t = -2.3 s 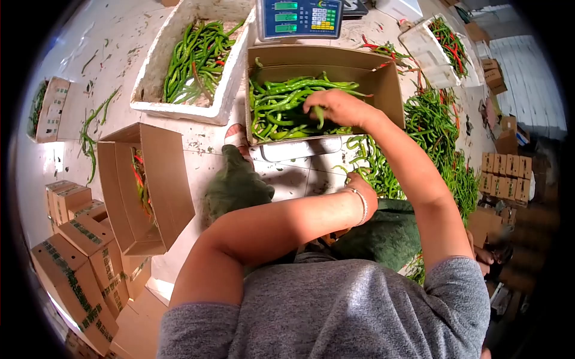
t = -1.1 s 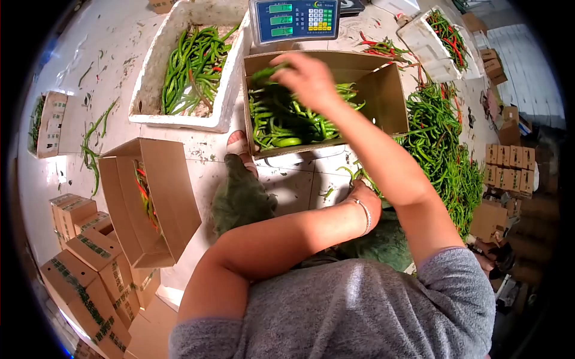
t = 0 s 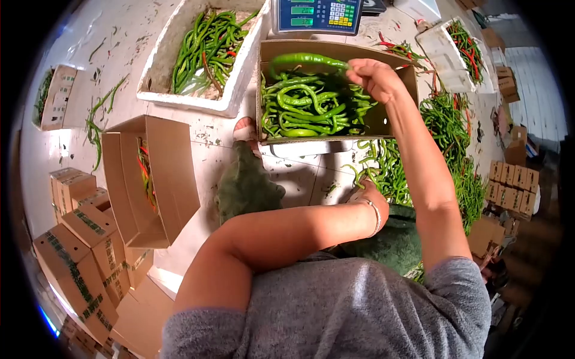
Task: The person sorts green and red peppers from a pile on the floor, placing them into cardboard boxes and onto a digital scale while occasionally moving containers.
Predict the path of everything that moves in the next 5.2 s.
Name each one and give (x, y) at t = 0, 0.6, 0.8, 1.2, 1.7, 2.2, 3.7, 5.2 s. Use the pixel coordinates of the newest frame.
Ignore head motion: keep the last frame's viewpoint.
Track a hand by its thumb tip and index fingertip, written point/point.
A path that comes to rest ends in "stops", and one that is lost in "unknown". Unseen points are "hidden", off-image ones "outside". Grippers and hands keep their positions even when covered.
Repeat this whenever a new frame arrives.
large long green pepper: (307, 59) (301, 93) (297, 94) hidden hidden hidden hidden hidden
bunch of green peppers: hidden hidden hidden hidden hidden (394, 170) (396, 155) (417, 145)
left hand: (360, 224)/(365, 211) (358, 222)/(362, 212) (355, 218)/(358, 209) (363, 217)/(366, 205) (358, 222)/(364, 214) (364, 208)/(368, 201) (367, 206)/(377, 196) (369, 208)/(377, 198)
right hand: (353, 74)/(347, 70) (346, 95)/(340, 82) (325, 121)/(306, 96) (336, 111)/(324, 95) (431, 182)/(432, 178) (382, 185)/(386, 177) (394, 165)/(402, 162) (420, 153)/(424, 147)

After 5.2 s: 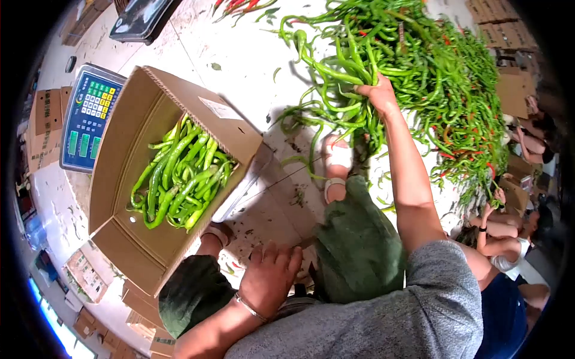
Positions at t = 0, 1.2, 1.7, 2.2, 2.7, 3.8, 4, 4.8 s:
bunch of green peppers: (349, 74) (118, 245) (132, 251) (142, 208) (142, 219) hidden hidden hidden
left hand: (287, 274)/(297, 250) (271, 305)/(277, 290) (280, 298)/(282, 279) (276, 302)/(279, 286) (272, 309)/(274, 290) (271, 306)/(272, 288) (269, 315)/(269, 297) (270, 312)/(275, 289)
right hand: (356, 88)/(357, 72) (108, 292)/(67, 252) (88, 221)/(79, 189) (166, 247)/(153, 244) (153, 206)/(143, 199) (127, 225)/(129, 223) (122, 239)/(127, 236) unknown

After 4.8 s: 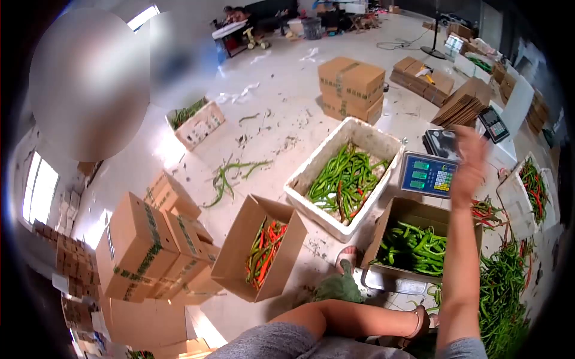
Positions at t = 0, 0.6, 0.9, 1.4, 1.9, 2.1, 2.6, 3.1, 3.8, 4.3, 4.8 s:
left hand: (417, 335)/(427, 329) (411, 340)/(414, 337) stops
right hand: (455, 154)/(453, 143) (494, 244)/(496, 235) (481, 247)/(482, 241) (477, 253)/(479, 248) (455, 254)/(454, 254) (444, 256)/(445, 255) (445, 246)/(446, 247) (449, 252)/(450, 252) (451, 251)/(452, 252) (529, 173)/(524, 171) (479, 213)/(480, 206)

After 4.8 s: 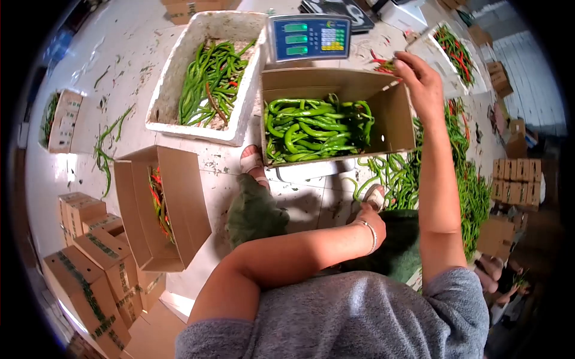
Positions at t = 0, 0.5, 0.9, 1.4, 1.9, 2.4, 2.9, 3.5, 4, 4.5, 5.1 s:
bunch of long curly green peppers: hidden hidden (414, 200) (412, 197) (419, 212) (407, 213) (420, 218) (413, 203) (422, 209) (416, 197) (427, 196)
left hand: (365, 238)/(368, 230) (360, 231)/(357, 229) (377, 216)/(386, 206) (380, 211)/(388, 202) (377, 216)/(385, 205) (375, 216)/(383, 207) (372, 218)/(382, 209) (372, 215)/(382, 206) (370, 219)/(380, 209) stops
right hand: (400, 65)/(398, 58) (422, 219)/(421, 220) (417, 209)/(423, 209) (406, 206)/(415, 204) (415, 216)/(416, 214) (402, 211)/(399, 214) (413, 221)/(414, 218) (409, 210)/(413, 208) (416, 215)/(416, 211) (409, 201)/(413, 195) (418, 198)/(417, 196)

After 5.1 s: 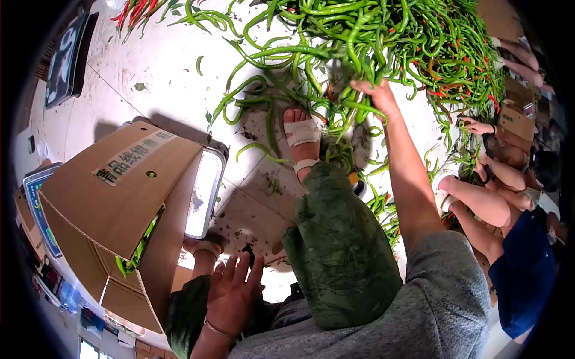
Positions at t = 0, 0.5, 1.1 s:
bunch of long curly green peppers: (363, 67) (362, 89) hidden
left hand: (259, 288)/(260, 258) (255, 295)/(255, 274) (262, 313)/(260, 300)
right hand: (351, 84)/(350, 75) (356, 105)/(352, 93) unknown

